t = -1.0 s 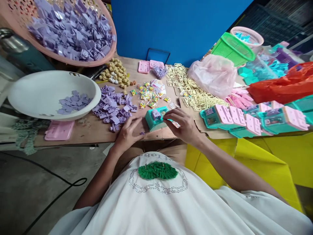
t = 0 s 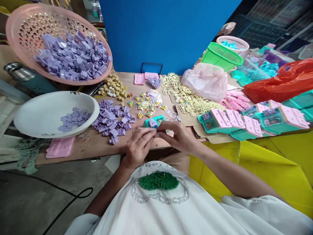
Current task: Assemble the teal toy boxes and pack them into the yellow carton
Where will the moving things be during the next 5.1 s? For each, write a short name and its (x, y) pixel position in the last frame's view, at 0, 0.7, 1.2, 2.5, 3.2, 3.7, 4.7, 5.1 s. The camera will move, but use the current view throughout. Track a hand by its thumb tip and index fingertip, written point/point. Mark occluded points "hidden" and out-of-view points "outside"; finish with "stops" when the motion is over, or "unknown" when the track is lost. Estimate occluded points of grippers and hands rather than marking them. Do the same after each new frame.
teal toy box: (155, 123) (155, 127) (154, 128) (154, 127) (156, 128) (157, 127) (157, 129) (150, 134)
small purple plastic piece: (156, 131) (154, 122) (151, 122) (150, 122) (153, 123) (152, 123) hidden hidden
left hand: (153, 136)/(158, 132) (159, 133)/(150, 118) (161, 132)/(150, 118) (160, 135)/(150, 118) (159, 134)/(150, 119) (160, 135)/(151, 119) (158, 136)/(149, 120) (149, 141)/(147, 130)
right hand: (155, 133)/(155, 138) (154, 122)/(157, 124) (156, 123)/(156, 124) (155, 122)/(158, 122) (155, 123)/(160, 125) (156, 122)/(160, 124) (159, 119)/(161, 114) (165, 122)/(161, 116)

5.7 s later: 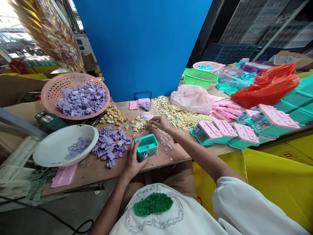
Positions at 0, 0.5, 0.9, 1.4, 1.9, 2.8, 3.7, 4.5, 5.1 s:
small colorful toy figure: (153, 126) (147, 140) hidden hidden hidden hidden hidden hidden hidden
cream plastic parts frame: hidden hidden hidden (151, 116) (139, 133) (143, 131) (131, 131) (139, 131) (150, 141)
cream plastic parts frame: hidden hidden hidden hidden hidden hidden hidden (158, 109) (150, 139)
left hand: (145, 157)/(141, 141) (147, 157)/(135, 137) (146, 159)/(136, 138) (146, 158)/(136, 138) (141, 135)/(136, 130) (141, 132)/(142, 131) (129, 131)/(129, 133) (138, 130)/(138, 132) (150, 141)/(149, 139)
right hand: (149, 122)/(149, 125) (147, 139)/(148, 142) (148, 116)/(149, 116) (151, 112)/(150, 112) (141, 130)/(142, 130) (154, 129)/(145, 126) (159, 104)/(157, 102) (158, 108)/(159, 110) (151, 136)/(152, 134)

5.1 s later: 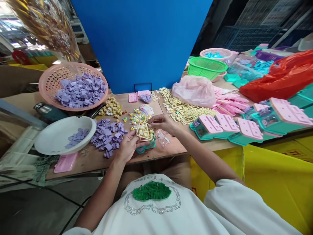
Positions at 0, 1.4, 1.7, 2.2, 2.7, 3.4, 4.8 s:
cream plastic parts frame: (144, 134) (134, 127) (130, 125) (130, 126) (131, 126) (130, 124) (141, 129)
cream plastic parts frame: (145, 131) (134, 127) (130, 125) (131, 126) (131, 127) (130, 124) (142, 128)
cream plastic parts frame: hidden hidden hidden (165, 84) (162, 90) hidden (142, 127)
left hand: (144, 134)/(144, 132) (135, 127)/(133, 125) (131, 127)/(129, 127) (131, 130)/(129, 127) (133, 130)/(130, 128) (128, 124)/(128, 125) (137, 130)/(140, 128)
right hand: (146, 129)/(148, 126) (164, 98)/(167, 96) (161, 94)/(164, 91) (166, 82)/(167, 86) (163, 95)/(168, 97) unknown

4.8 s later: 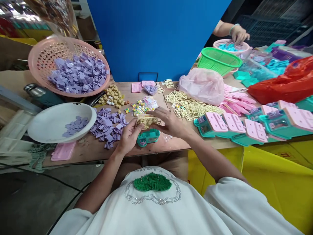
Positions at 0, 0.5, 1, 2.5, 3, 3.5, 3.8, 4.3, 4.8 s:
teal toy box: (148, 136) (147, 135) (146, 134) (148, 135) (150, 133) (151, 132) (155, 136) (146, 138) (144, 135)
cream plastic parts frame: (148, 122) (146, 127) hidden (153, 130) (153, 130) (153, 130) hidden hidden hidden
cream plastic parts frame: (148, 121) (146, 127) hidden (152, 130) (152, 130) (152, 130) hidden hidden hidden
cream plastic parts frame: (149, 120) (146, 126) hidden (150, 129) (150, 129) (150, 129) hidden hidden hidden
pink box lid: hidden hidden hidden hidden hidden (271, 87) (205, 100) (153, 117) (147, 129)
left hand: (144, 123)/(145, 121) (146, 139)/(139, 123) (142, 130)/(144, 130) (145, 122)/(148, 123) unknown
right hand: (151, 125)/(146, 114) (149, 128)/(150, 129) (147, 129)/(148, 129) (236, 104)/(229, 106) unknown

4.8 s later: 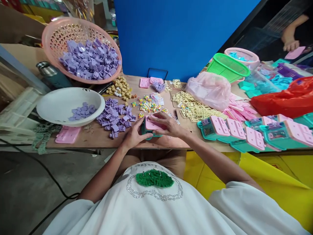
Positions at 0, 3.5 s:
left hand: (153, 134)/(147, 115) (194, 168)/(181, 160)

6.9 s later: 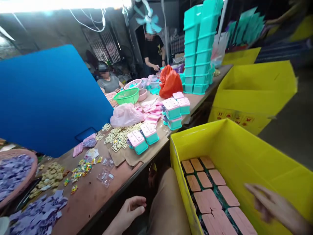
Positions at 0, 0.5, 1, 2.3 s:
teal box with pink lid: (149, 133) (153, 134) (150, 166) hidden
right hand: (231, 171)/(221, 171) (143, 131)/(145, 125) (151, 170)/(153, 154) unknown

